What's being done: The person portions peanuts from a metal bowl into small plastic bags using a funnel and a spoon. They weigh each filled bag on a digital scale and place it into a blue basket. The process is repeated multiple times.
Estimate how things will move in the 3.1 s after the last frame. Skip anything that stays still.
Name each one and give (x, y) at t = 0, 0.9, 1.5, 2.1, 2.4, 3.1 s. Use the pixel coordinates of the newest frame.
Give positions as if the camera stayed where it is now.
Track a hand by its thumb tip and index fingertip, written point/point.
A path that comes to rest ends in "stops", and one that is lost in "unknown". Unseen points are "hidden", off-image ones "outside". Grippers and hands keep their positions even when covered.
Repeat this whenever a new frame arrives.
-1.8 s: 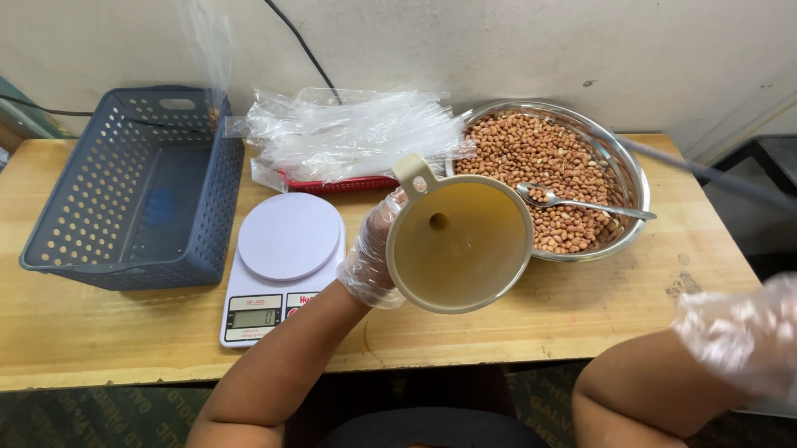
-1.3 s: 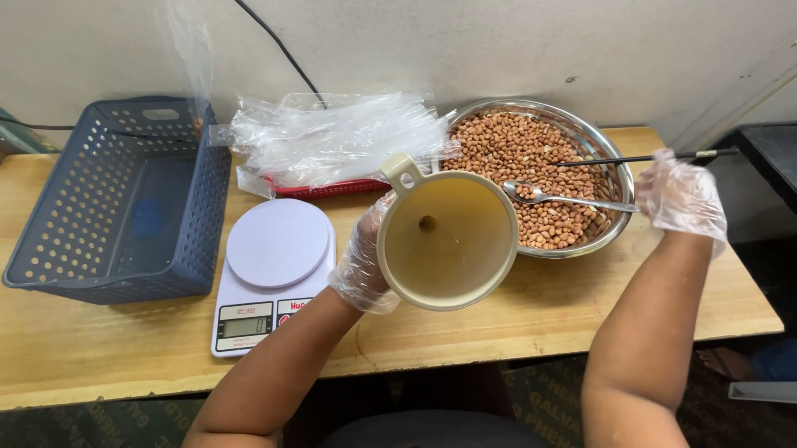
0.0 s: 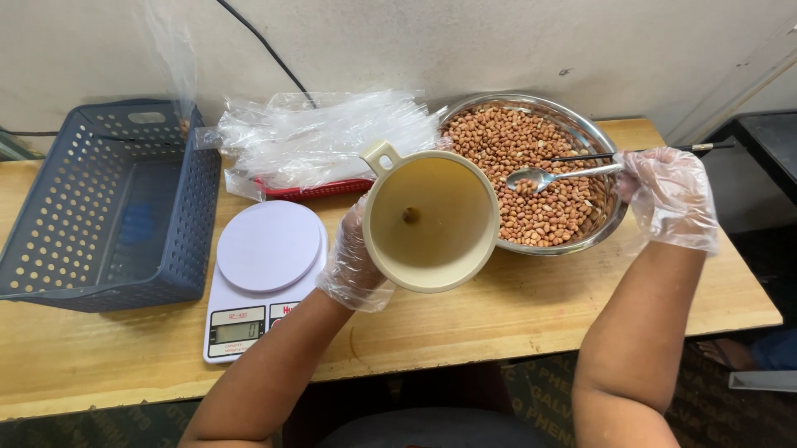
cream plastic funnel: (431, 220) (435, 227) (436, 196) (439, 203) (438, 205) (443, 224)
metal spoon: (575, 174) (540, 181) (598, 125) (560, 128) (563, 131) (585, 156)
left hand: (389, 193)/(400, 187) (395, 201)/(412, 194) (411, 207)/(417, 201) (419, 218)/(417, 214) (428, 230)/(421, 202) (412, 236)/(420, 208)
right hand: (627, 151)/(627, 163) (577, 142)/(572, 143) (700, 85)/(685, 82) (692, 44)/(663, 48) (699, 66)/(678, 46) (699, 121)/(679, 132)

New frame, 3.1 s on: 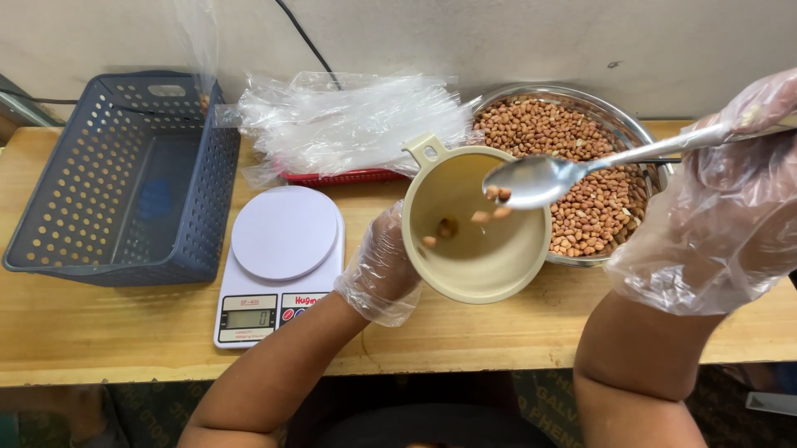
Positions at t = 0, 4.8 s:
cream plastic funnel: (476, 224) (524, 126)
metal spoon: (629, 156) (738, 168)
left hand: (442, 236)/(450, 204) (518, 228)/(517, 223)
right hand: (764, 124)/(738, 135) outside

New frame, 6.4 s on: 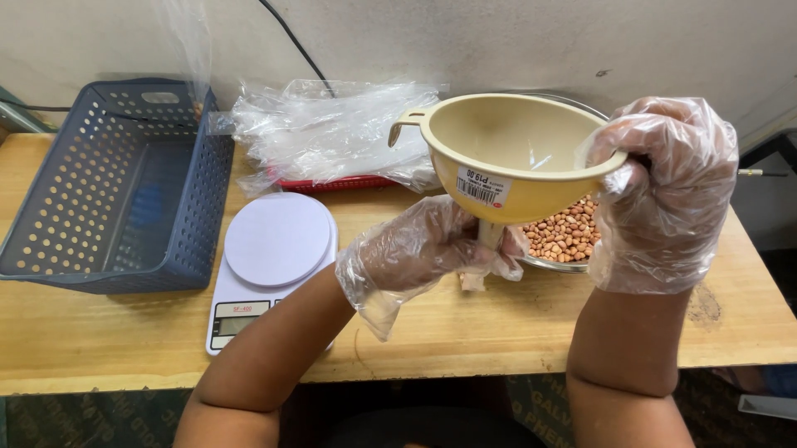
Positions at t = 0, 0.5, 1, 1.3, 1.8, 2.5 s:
cream plastic funnel: (521, 156) (433, 93) (370, 82) (370, 68) (467, 159) (521, 195)
metal spoon: hidden (610, 174) (601, 181) (598, 152) (600, 156) (669, 133)
small narrow clear plastic bag: (477, 266) (436, 256) (393, 238) (392, 245) hidden hidden
left hand: (500, 263)/(505, 250) (437, 201)/(467, 150) (382, 194)/(391, 142) (391, 170)/(417, 165) (421, 185)/(417, 192) (486, 241)/(472, 239)
right hand: (615, 171)/(597, 153) (622, 129)/(590, 100) (600, 125)/(595, 137) (643, 99)/(637, 107) (656, 114)/(652, 125) outside/(790, 68)

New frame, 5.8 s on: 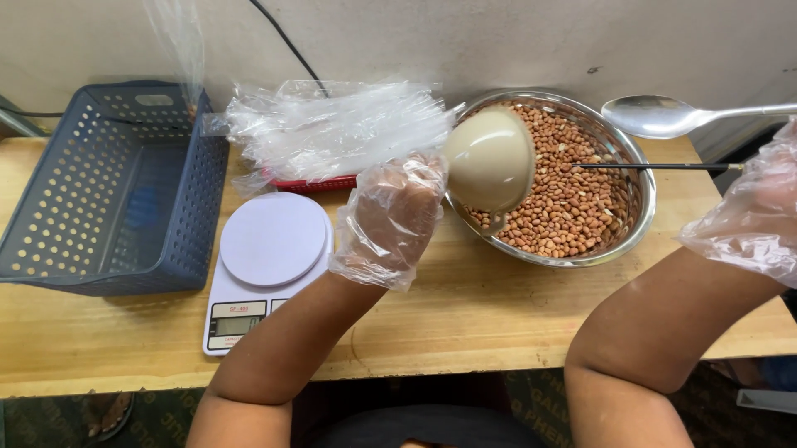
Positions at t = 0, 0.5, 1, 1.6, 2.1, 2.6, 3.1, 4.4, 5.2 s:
cream plastic funnel: (491, 161) (470, 143) (464, 164) (478, 164) (478, 132) (483, 128) (482, 178) (508, 177) (510, 175)
metal spoon: hidden hidden hidden (633, 123) (617, 139) (605, 156) (622, 133) (633, 126) (637, 125)
small narrow clear plastic bag: hidden hidden hidden hidden (438, 239) (435, 244) (430, 245) (429, 259) (437, 253)
left hand: (414, 192)/(409, 198) (426, 183)/(429, 190) (429, 197)/(452, 162) (453, 191)/(452, 142) (460, 188)/(438, 194) (472, 183)/(457, 197) (436, 212)/(431, 217) (461, 228)/(442, 229) (464, 229)/(455, 221)

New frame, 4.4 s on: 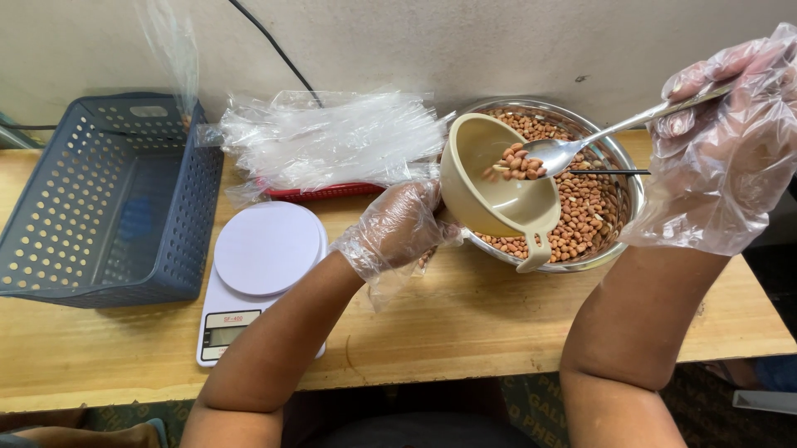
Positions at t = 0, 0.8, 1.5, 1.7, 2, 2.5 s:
cream plastic funnel: (498, 178) (501, 177) (449, 117) (402, 86) (403, 70) (385, 75)
metal spoon: (616, 128) (620, 127) (684, 45) (664, 64) (652, 81) (593, 146)
small narrow clear plastic bag: (423, 259) (431, 254) (429, 232) (411, 228) (393, 234) (396, 218)
left hand: (454, 229)/(435, 230) (457, 230)/(448, 222) (462, 205)/(452, 120) (430, 168)/(447, 164) (404, 156)/(404, 168) (361, 157)/(401, 138)
right hand: (759, 65)/(735, 73) (788, 72)/(748, 78) (791, 99)/outside (782, 76)/(764, 60) (793, 78)/(743, 68) (633, 86)/(630, 98)

